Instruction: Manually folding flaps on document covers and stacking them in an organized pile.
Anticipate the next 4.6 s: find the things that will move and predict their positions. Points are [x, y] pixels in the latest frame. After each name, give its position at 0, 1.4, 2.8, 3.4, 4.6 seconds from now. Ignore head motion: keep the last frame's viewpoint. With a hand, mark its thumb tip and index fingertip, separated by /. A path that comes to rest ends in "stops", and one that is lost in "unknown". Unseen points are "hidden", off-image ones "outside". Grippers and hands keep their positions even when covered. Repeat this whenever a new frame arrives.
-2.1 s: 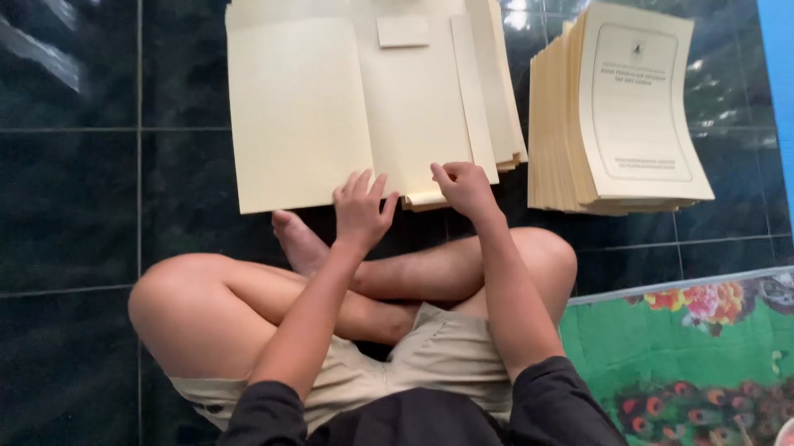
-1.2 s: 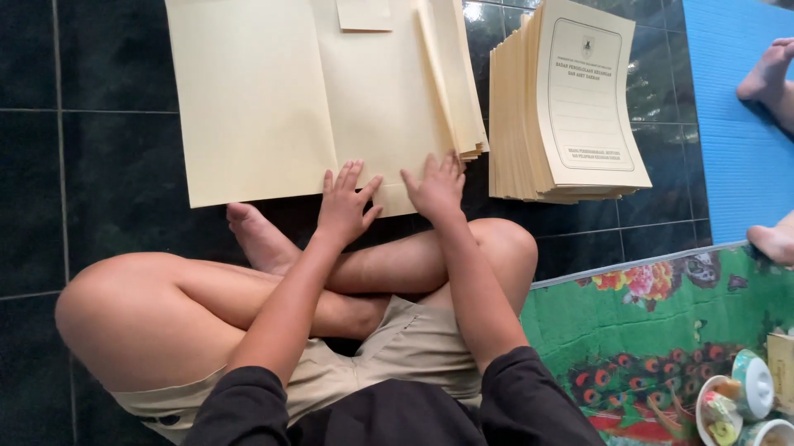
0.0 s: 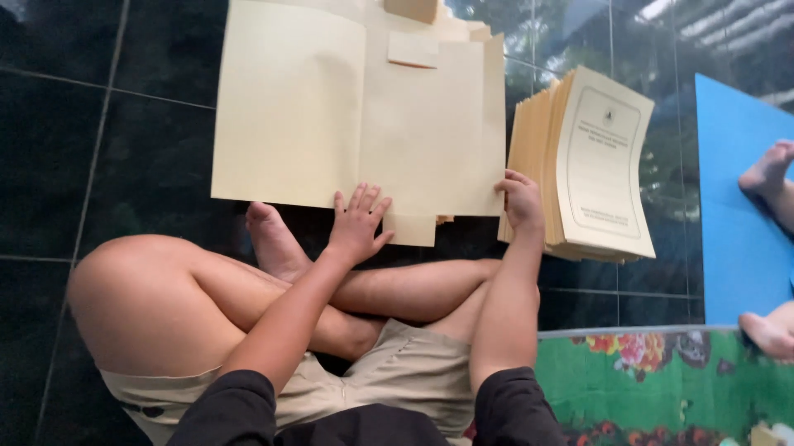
left hand: [392, 233]/[388, 201] [392, 234]/[389, 201] [398, 214]/[391, 192] [396, 214]/[391, 190] [376, 215]/[389, 198]
right hand: [500, 190]/[500, 173] [469, 147]/[471, 144] [404, 85]/[428, 72] [384, 68]/[392, 47] [476, 210]/[488, 193]

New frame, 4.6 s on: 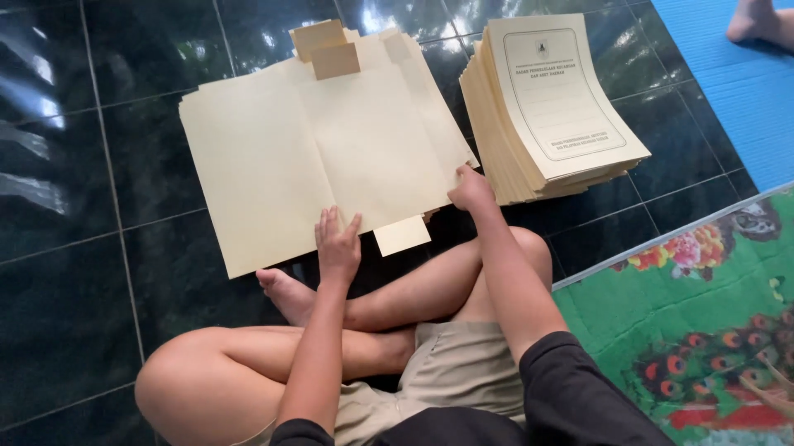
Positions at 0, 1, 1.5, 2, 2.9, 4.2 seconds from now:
cream paper folder with flaps: [320, 151] [285, 88] stops
cream paper folder with flaps: [558, 97] [558, 97] [545, 110] [435, 108] [343, 171] [309, 183]
left hand: [353, 235]/[359, 215] [399, 190]/[393, 189] [535, 180]/[519, 197] [394, 185]/[381, 169] [341, 242]/[313, 233] [377, 271]/[363, 239]
right hand: [451, 192]/[458, 171] [533, 151]/[538, 155] [605, 163]/[595, 171] [501, 143]/[523, 141] [373, 216]/[352, 219] [390, 260]/[370, 229]

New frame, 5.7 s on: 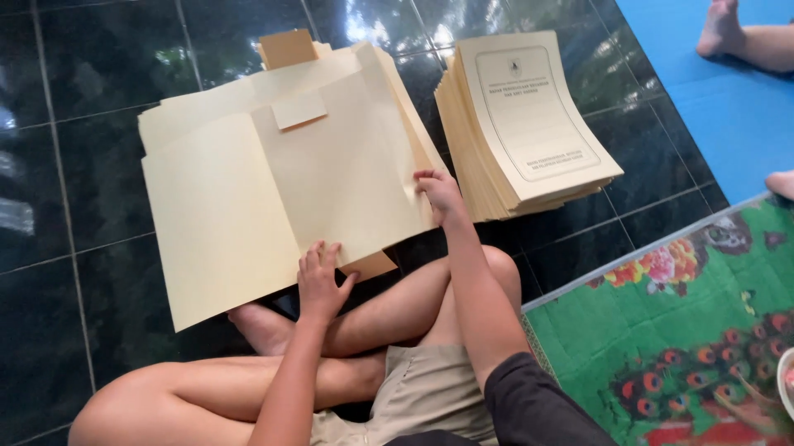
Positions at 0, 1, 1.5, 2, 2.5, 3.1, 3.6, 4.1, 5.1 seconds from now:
cream paper folder with flaps: [283, 198] [289, 202] [281, 212] [284, 214] [285, 213] [296, 217] [311, 228] [314, 231] [288, 204]
left hand: [357, 276]/[337, 245] [374, 268]/[349, 226] [364, 273]/[369, 242] [367, 283]/[378, 254] [365, 273]/[373, 245] [362, 256]/[351, 229] [361, 253]/[348, 228] [362, 252]/[350, 229] [322, 292]/[327, 245]
right hand: [421, 190]/[418, 175] [391, 175]/[369, 197] [388, 182]/[390, 166] [404, 152]/[399, 155] [391, 156]/[395, 148] [321, 192]/[326, 165] [271, 144]/[287, 118] [264, 143]/[267, 122] [412, 220]/[416, 199]

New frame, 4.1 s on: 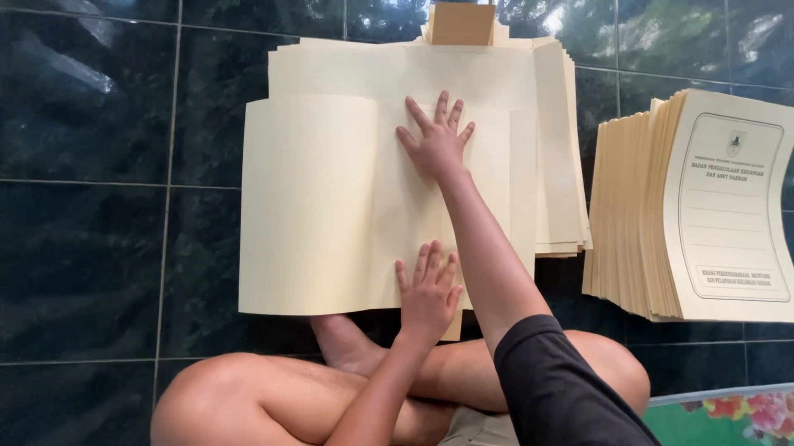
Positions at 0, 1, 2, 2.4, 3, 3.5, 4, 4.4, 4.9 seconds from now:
cream paper folder with flaps: [378, 206] [363, 168] [367, 129] [357, 119] [324, 121] stops
cream paper folder with flaps: [734, 206] [734, 206] [734, 206] [734, 206] [707, 213] [637, 204] [438, 186] [429, 169] [375, 181]
left hand: [459, 288]/[455, 257] [399, 310]/[423, 264] [437, 265]/[458, 247] [439, 267]/[459, 242] [692, 315]/[651, 323] [567, 273]/[558, 244] [414, 294]/[371, 251] [417, 301]/[364, 260] [353, 282]/[375, 301]
right hand: [398, 127]/[408, 101] [518, 265]/[529, 243] [553, 248]/[560, 238] [545, 239]/[558, 230] [743, 317]/[737, 320] [699, 273]/[712, 272] [484, 251]/[513, 235] [464, 273]/[458, 252] [404, 298]/[410, 262]

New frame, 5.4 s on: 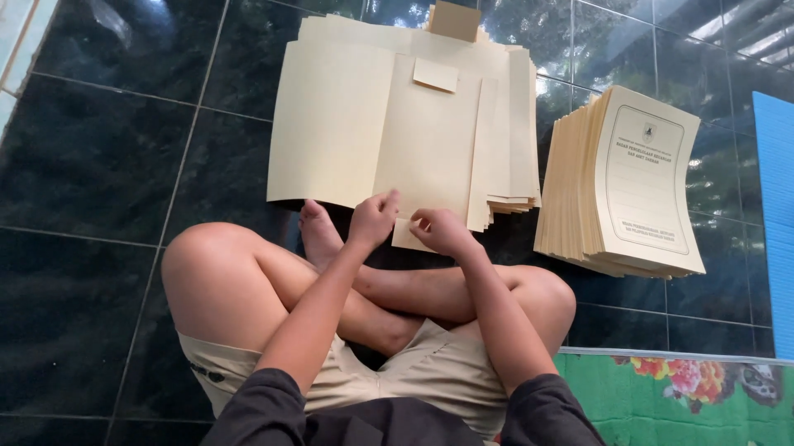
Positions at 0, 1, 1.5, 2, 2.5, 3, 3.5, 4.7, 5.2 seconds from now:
cream paper folder with flaps: [385, 130] [381, 129] [384, 137] [387, 148] [389, 138] [387, 129] [385, 130] [386, 132] [383, 140]
left hand: [398, 192]/[397, 214] [394, 170]/[379, 154] [394, 119]/[386, 106] [402, 100]/[392, 83] [414, 178]/[397, 149] [424, 226]/[416, 189] [424, 227]/[413, 190] [423, 236]/[411, 191] [426, 235]/[408, 194]
right hand: [415, 231]/[414, 222] [411, 218]/[418, 184] [417, 207]/[422, 189] [417, 204]/[423, 191] [420, 224]/[427, 188] [415, 231]/[427, 183] [474, 188]/[501, 181] [477, 156]/[522, 131] [490, 155]/[505, 152]

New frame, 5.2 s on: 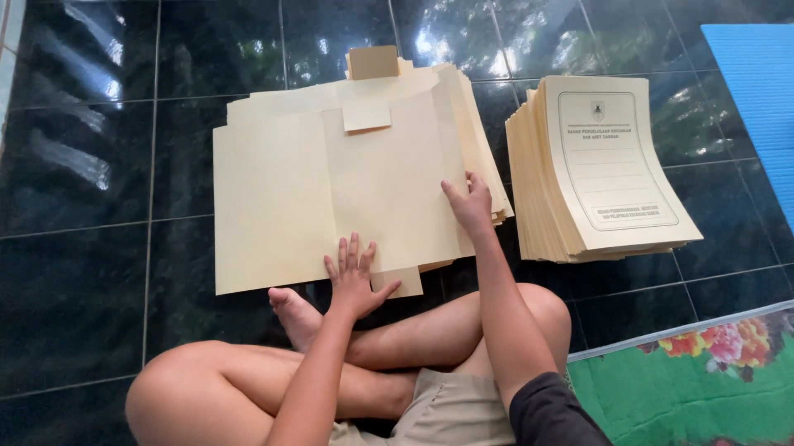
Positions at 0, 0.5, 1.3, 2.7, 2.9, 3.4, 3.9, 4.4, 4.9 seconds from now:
cream paper folder with flaps: [335, 196] [338, 198] [335, 202] [336, 202] [335, 203] [335, 201] [335, 191] [351, 190] [357, 162]
left hand: [401, 283]/[374, 245] [411, 271]/[386, 226] [424, 285]/[415, 238] [404, 250]/[381, 220] [404, 249]/[379, 219] [407, 255]/[379, 221] [373, 294]/[364, 230] [370, 264]/[371, 235] [387, 246]/[386, 225]
right hand: [444, 182]/[458, 173] [456, 173]/[448, 166] [430, 157]/[456, 133] [339, 139]/[354, 116] [339, 140]/[347, 119] [350, 154]/[374, 128] [443, 216]/[461, 194] [487, 226]/[484, 212] [463, 206]/[477, 201]

